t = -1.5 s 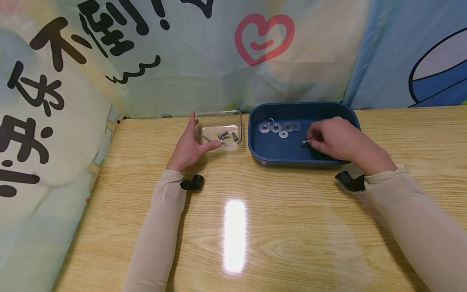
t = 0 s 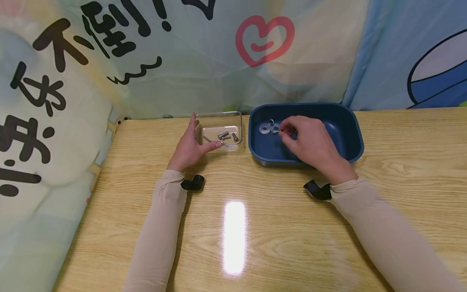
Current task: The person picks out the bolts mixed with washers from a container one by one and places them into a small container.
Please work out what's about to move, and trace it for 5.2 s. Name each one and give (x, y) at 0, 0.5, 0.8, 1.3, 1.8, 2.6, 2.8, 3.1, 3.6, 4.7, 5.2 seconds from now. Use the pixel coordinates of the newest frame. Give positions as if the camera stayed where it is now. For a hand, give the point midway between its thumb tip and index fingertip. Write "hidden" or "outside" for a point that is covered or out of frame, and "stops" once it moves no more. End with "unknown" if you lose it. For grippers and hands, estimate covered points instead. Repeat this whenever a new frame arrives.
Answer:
thick silver bolt: (277, 131) (263, 131) (255, 131) (245, 135) (238, 136) (231, 139) (230, 140) (229, 142) (232, 148) stops
right hand: (292, 133) (280, 133) (272, 133) (262, 136) (256, 137) (248, 139) (248, 139) (248, 140) (250, 140) (279, 141) (297, 142)

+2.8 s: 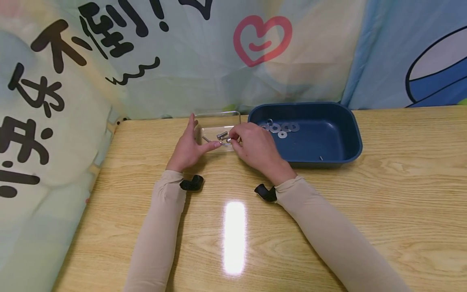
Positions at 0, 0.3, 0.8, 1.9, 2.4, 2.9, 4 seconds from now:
right hand: (247, 139) (246, 140) (248, 140) (278, 140) (296, 142) (309, 145) (329, 156)

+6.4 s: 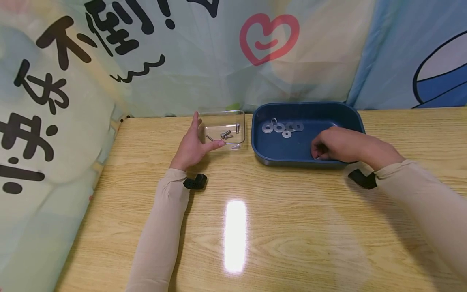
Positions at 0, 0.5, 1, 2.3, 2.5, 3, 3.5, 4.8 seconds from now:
short silver bolt: (317, 158) (316, 155) (314, 149) (306, 137) (304, 135) (294, 134) (284, 133) (255, 133)
right hand: (326, 158) (327, 155) (326, 150) (318, 138) (315, 137) (306, 137) (297, 136) (269, 136)

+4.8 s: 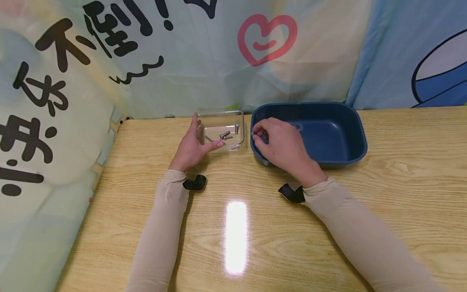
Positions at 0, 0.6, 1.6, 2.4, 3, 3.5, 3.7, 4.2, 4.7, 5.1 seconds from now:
short silver bolt: (254, 134) (240, 133) (235, 136) stops
right hand: (268, 136) (256, 136) (250, 139) (250, 138) (260, 134) (272, 134) (276, 136) (286, 148) (295, 157) (305, 157)

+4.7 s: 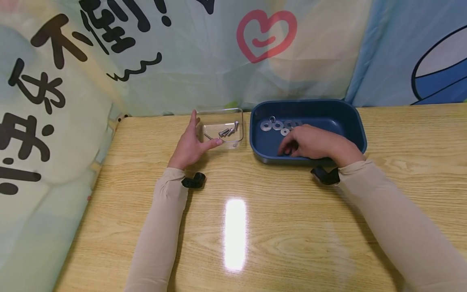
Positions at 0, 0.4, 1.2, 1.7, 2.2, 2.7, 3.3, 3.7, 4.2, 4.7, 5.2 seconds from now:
thin silver bolt: hidden hidden hidden (270, 155) (274, 150) (276, 150) (276, 147) (274, 141) (271, 135) (264, 130) (254, 129)
right hand: (295, 155) (305, 155) (310, 157) (286, 155) (292, 153) (292, 150) (292, 148) (290, 143) (288, 138) (281, 133) (270, 131)

